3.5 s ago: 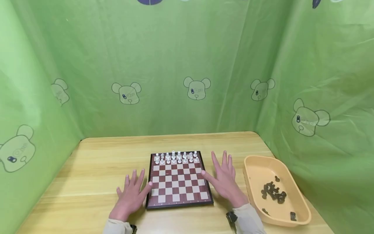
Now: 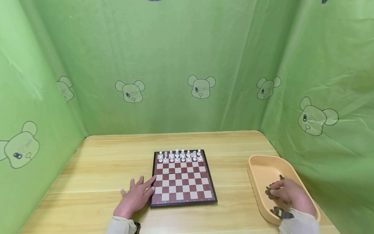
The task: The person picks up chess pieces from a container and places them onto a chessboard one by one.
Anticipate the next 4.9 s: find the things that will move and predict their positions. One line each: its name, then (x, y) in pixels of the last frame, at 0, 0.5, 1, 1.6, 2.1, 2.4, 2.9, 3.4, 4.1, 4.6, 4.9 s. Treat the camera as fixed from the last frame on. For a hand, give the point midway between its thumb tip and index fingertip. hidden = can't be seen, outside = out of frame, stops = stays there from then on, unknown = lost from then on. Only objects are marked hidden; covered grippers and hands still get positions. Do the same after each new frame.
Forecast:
black chess rook: hidden hidden (269, 184) (271, 172) (270, 165) (268, 159) (269, 155) (264, 152) (229, 156) (224, 159) (220, 159)

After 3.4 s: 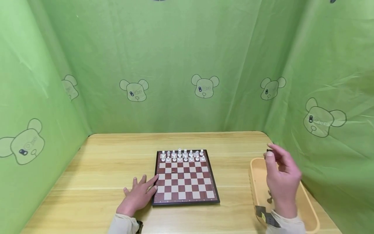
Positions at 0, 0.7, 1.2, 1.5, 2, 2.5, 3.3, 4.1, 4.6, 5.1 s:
black chess rook: (268, 153) (232, 157) (227, 159) (223, 159) (219, 164) (214, 168) (209, 181) (210, 192) stops
right hand: (277, 149) (241, 156) (236, 159) (233, 160) (228, 163) (223, 167) (218, 179) (220, 191) stops

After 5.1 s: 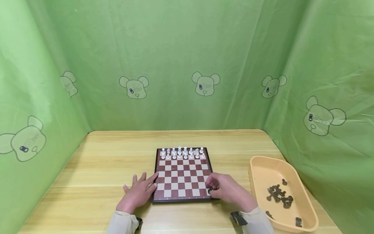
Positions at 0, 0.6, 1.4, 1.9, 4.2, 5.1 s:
right hand: (218, 188) (235, 176) (277, 173) (279, 183) unknown

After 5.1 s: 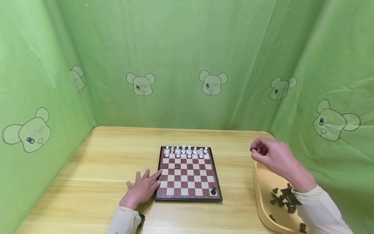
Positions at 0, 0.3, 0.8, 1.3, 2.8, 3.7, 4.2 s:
black chess pawn: (254, 150) (246, 144) (237, 146) (227, 150) (213, 168) (212, 177) (212, 183)
right hand: (260, 150) (254, 145) (245, 146) (235, 151) (222, 168) (220, 176) (221, 181)

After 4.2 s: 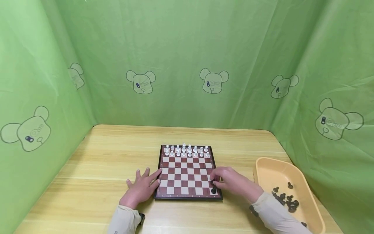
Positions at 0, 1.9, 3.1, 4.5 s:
right hand: (221, 180) (266, 171) (287, 193) unknown

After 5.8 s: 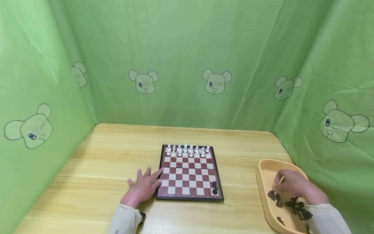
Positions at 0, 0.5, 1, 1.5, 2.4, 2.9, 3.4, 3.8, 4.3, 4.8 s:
black chess pawn: hidden (267, 165) (255, 150) (247, 146) (230, 140) (224, 142) (220, 145) (215, 149) (211, 158) (209, 165)
right hand: (282, 183) (270, 164) (261, 148) (259, 144) (241, 138) (235, 139) (230, 143) (225, 147) (220, 154) (217, 160)

